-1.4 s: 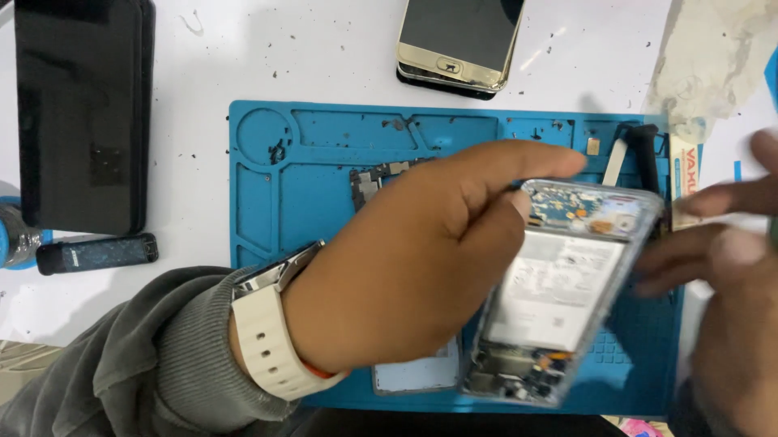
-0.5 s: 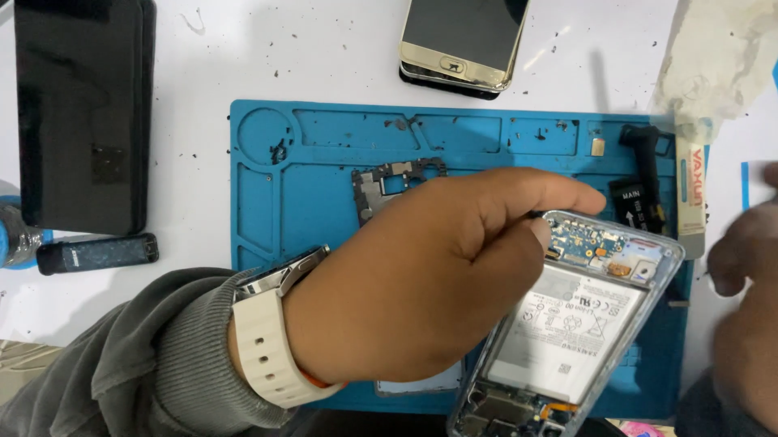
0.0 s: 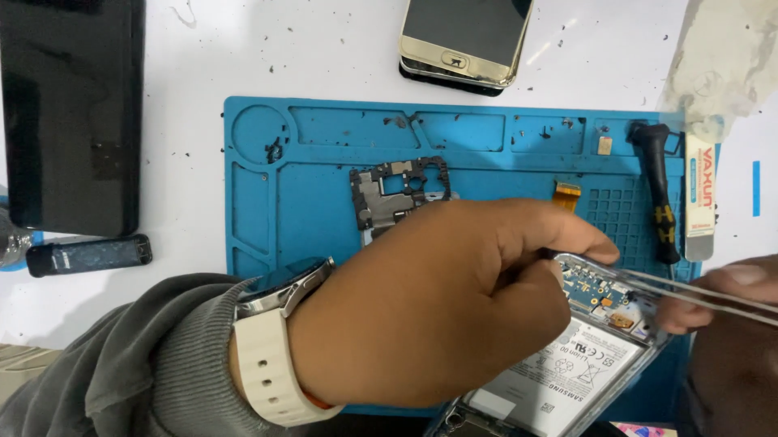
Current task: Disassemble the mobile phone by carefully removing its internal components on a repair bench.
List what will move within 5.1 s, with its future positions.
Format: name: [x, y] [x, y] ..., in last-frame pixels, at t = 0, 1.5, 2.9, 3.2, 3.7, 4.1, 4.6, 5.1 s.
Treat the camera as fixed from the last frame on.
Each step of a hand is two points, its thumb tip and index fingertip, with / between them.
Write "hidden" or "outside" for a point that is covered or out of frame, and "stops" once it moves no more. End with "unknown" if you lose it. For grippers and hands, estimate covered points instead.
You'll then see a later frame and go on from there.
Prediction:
opened Samsung phone with exposed battery: [562, 362] [549, 373] [549, 375] [551, 377] [549, 378] stops
metal tweezers: [703, 297] [678, 280] [681, 289] [680, 288] [679, 292] [677, 301] stops
left hand: [543, 277]/[622, 265] [539, 287]/[610, 293] [543, 289]/[608, 291] [538, 292]/[607, 300] [532, 298]/[605, 301] [535, 299]/[605, 309] stops
right hand: outside/[749, 283] [719, 274]/[663, 256] [717, 286]/[668, 272] [721, 287]/[669, 272] [726, 292]/[693, 268] [709, 294]/[663, 286] [730, 305]/[685, 278] [678, 297]/[664, 288]

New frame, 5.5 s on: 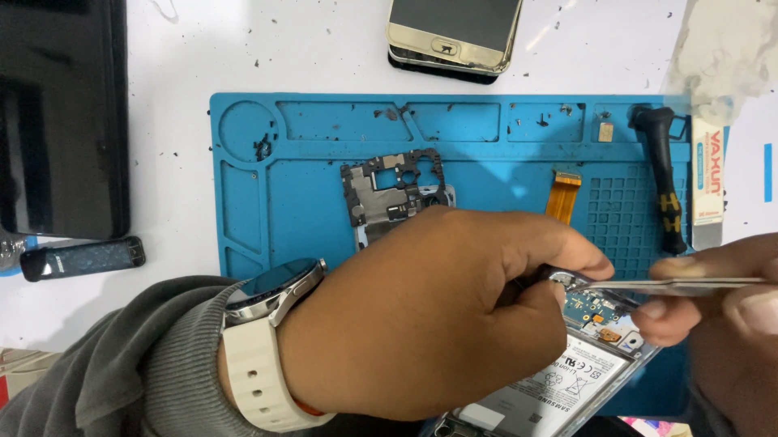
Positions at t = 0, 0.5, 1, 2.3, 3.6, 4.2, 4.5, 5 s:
opened Samsung phone with exposed battery: [550, 371] [551, 372] [550, 371] [567, 338] [607, 317] [533, 335] stops
metal tweezers: [683, 285] [684, 287] [684, 292] [750, 297] hidden hidden hidden [607, 211]
black and yellow screwdriver: [664, 186] [664, 186] [664, 186] [664, 186] [664, 186] [664, 186] [664, 186] [649, 142]
left hand: [532, 294]/[607, 290] [530, 287]/[609, 290] [539, 281]/[608, 279] [542, 238]/[606, 210] [505, 170]/[515, 109] [484, 214]/[485, 154] [488, 292]/[486, 236] [491, 309]/[472, 244]
right hand: [739, 286]/[686, 265] [722, 268]/[677, 278] [730, 286]/[684, 271] outside/[764, 274] [663, 225]/[640, 203] [570, 262]/[577, 220] [572, 248]/[579, 214] [579, 204]/[577, 161]

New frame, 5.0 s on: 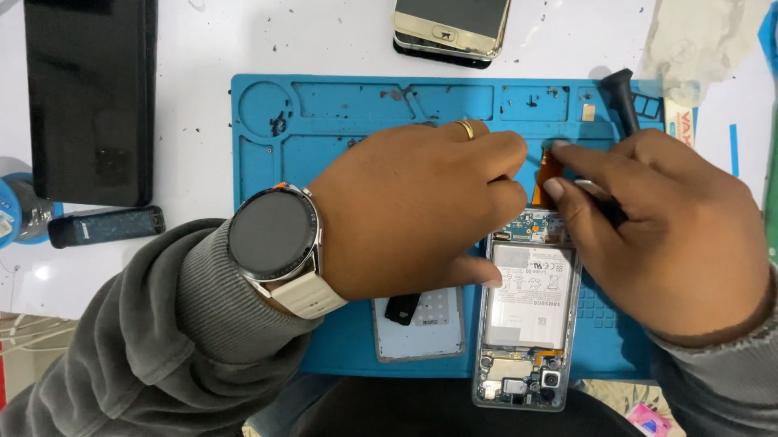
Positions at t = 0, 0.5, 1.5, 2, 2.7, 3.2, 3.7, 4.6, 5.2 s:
opened Samsung phone with exposed battery: [529, 308] [534, 306] [528, 309] [524, 307] [533, 265] [530, 245] [528, 249] [518, 256] [513, 259]
metal tweezers: [593, 189] [615, 170] [665, 261] [602, 403] [585, 323] [574, 274] [564, 278] [542, 284] [528, 282]
black and orange flex cable: [546, 180] [574, 175] [532, 256] [511, 298] [516, 259] [514, 241] [513, 242] [489, 253] [475, 257]
black and yellow screwdriver: [625, 112] [659, 97] [633, 141] stops
left hand: [488, 282]/[470, 220] [475, 286]/[490, 253] [469, 227]/[478, 255] [476, 262]/[477, 253] [474, 180]/[465, 212] [470, 175]/[492, 172] [446, 171]/[457, 193] [460, 180]/[473, 186] [449, 179]/[457, 197]
right hand: [568, 184]/[565, 145] [565, 184]/[596, 165] [679, 288]/[676, 310] [553, 409]/[539, 342] [588, 224]/[590, 210] [539, 275]/[541, 206] [535, 267]/[535, 219] [522, 263]/[502, 213] [533, 256]/[507, 223]

